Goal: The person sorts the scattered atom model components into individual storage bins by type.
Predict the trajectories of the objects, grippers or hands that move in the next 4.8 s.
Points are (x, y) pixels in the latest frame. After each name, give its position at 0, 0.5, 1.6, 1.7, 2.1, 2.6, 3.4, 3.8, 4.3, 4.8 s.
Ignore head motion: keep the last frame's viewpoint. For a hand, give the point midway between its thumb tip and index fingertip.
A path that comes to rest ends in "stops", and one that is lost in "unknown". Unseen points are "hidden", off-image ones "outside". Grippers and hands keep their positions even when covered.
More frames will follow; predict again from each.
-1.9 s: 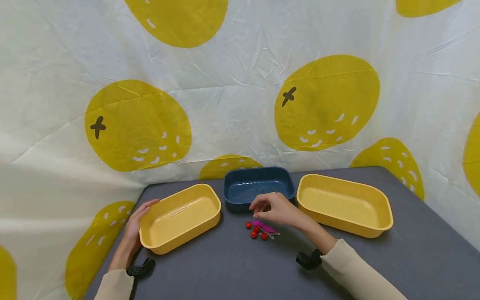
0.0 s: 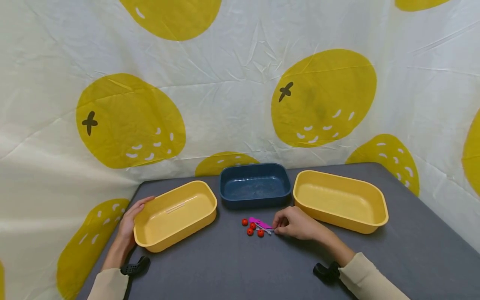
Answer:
thin gray connector rod: (268, 229) (270, 227) (275, 225) (275, 225) (277, 224) (277, 218) (274, 209) stops
right hand: (279, 232) (280, 223) (285, 221) (286, 221) (289, 223) (289, 216) (288, 209) stops

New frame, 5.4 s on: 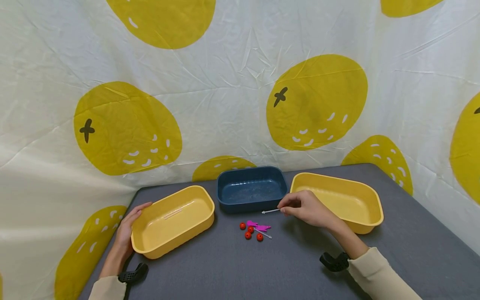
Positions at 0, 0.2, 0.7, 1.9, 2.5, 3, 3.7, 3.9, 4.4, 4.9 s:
thin gray connector rod: (271, 211) (272, 211) (268, 212) (251, 200) (240, 196) (231, 194) (221, 194) (218, 195) (206, 194) (198, 196)
right hand: (285, 211) (285, 211) (281, 212) (264, 202) (253, 198) (244, 196) (234, 195) (231, 195) (219, 194) (210, 195)

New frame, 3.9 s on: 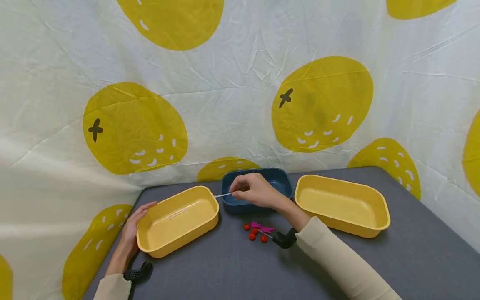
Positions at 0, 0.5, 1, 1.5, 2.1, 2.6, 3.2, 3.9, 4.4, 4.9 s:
thin gray connector rod: (223, 195) (211, 194) (203, 196) (192, 199) (190, 203) (185, 206) (177, 210) (175, 212) (175, 212) (177, 216)
right hand: (235, 196) (224, 194) (215, 195) (205, 198) (203, 201) (197, 203) (189, 207) (188, 210) stops

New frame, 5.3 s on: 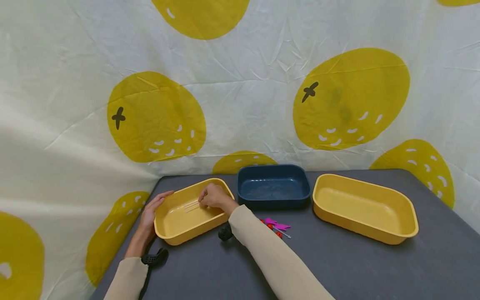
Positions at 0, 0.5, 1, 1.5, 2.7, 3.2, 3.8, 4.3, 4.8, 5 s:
right hand: (204, 206) (203, 206) (202, 203) (199, 198) (223, 201) (241, 207) (264, 212) (283, 218) (290, 232) (291, 237)

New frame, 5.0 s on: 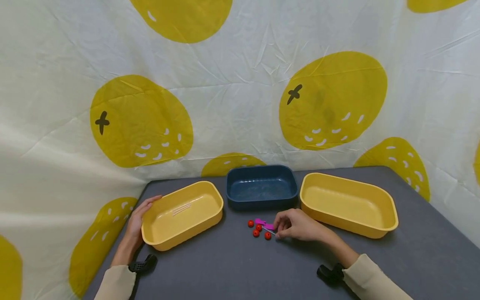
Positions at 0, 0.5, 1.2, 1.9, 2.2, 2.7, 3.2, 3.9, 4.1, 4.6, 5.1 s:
thin gray connector rod: (270, 232) (271, 232) (270, 233) (269, 233) (269, 232) (269, 230) (271, 223) (272, 219) (273, 218) (274, 216) (274, 215)
right hand: (280, 235) (281, 238) (281, 239) (282, 238) (282, 237) (282, 235) (284, 229) (287, 222) (286, 220) (288, 217) (288, 215)

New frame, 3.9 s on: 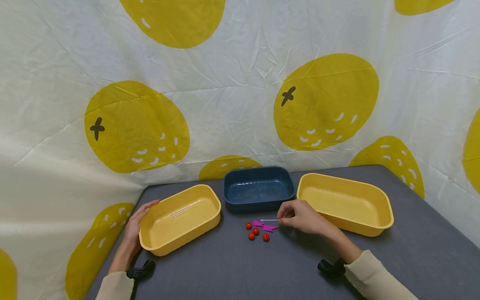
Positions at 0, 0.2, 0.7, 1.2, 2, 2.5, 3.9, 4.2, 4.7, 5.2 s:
thin gray connector rod: (269, 220) (269, 219) (270, 216) (271, 215) (271, 214) (272, 214) (271, 213) (270, 213) (265, 207) (260, 203)
right hand: (284, 222) (284, 220) (285, 218) (286, 216) (286, 215) (286, 215) (286, 215) (285, 213) (280, 209) (274, 204)

